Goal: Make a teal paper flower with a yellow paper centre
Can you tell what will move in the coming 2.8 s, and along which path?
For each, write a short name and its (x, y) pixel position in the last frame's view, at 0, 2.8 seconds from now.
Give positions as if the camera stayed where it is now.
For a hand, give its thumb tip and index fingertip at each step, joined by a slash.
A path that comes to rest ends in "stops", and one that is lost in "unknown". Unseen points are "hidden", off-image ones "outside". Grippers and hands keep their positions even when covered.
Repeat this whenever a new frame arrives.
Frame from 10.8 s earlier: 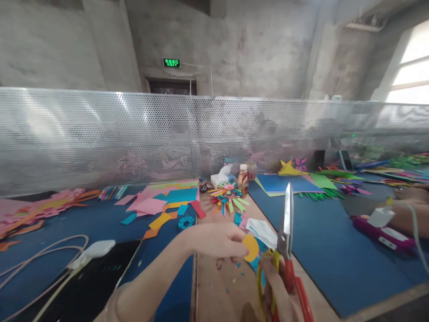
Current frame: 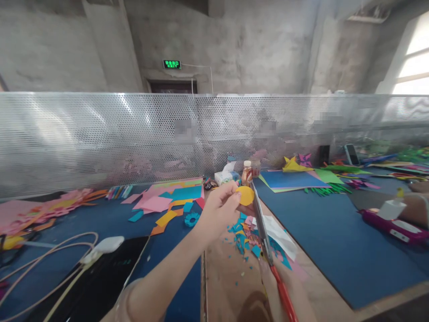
yellow paper circle: (245, 195) (234, 189)
left hand: (241, 191)/(234, 204) (239, 186)/(237, 194)
right hand: (252, 252)/(249, 265) (253, 255)/(251, 275)

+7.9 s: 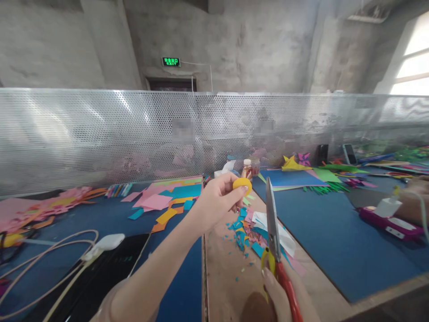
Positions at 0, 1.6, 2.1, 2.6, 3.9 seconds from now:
red and yellow handled scissors: (276, 254) (272, 254) (285, 236) (298, 217) (298, 217)
yellow paper circle: (243, 186) (242, 194) (185, 196) (181, 204) (190, 208)
left hand: (248, 187)/(243, 191) (244, 192)/(242, 199) (187, 196)/(186, 195) (180, 203)/(181, 203) (188, 201)/(190, 204)
right hand: (260, 266)/(258, 261) (261, 254)/(262, 271) unknown

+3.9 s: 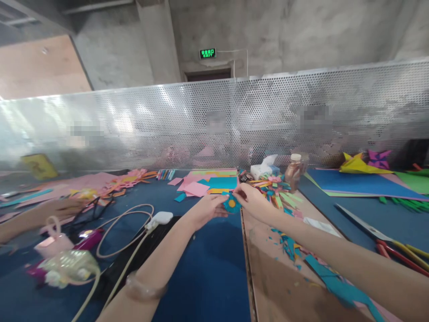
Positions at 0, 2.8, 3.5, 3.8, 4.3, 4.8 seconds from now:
red and yellow handled scissors: (385, 241) (370, 239) (345, 245) (343, 245) (339, 246) (344, 252)
yellow paper circle: (232, 203) (304, 180) (312, 191) (314, 193) (309, 193) (307, 195)
left hand: (230, 195)/(232, 199) (301, 176)/(293, 181) (311, 185)/(296, 192) (312, 189)/(297, 195) stops
right hand: (235, 194)/(236, 196) (340, 232)/(320, 232) (322, 237)/(303, 224) (322, 238)/(305, 226) (305, 246)/(311, 255) (312, 251)/(316, 263)

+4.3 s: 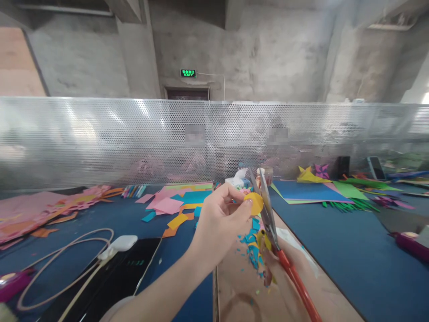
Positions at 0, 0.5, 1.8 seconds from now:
right hand: (259, 250)/(263, 258) (263, 253)/(266, 264) (261, 246)/(255, 239)

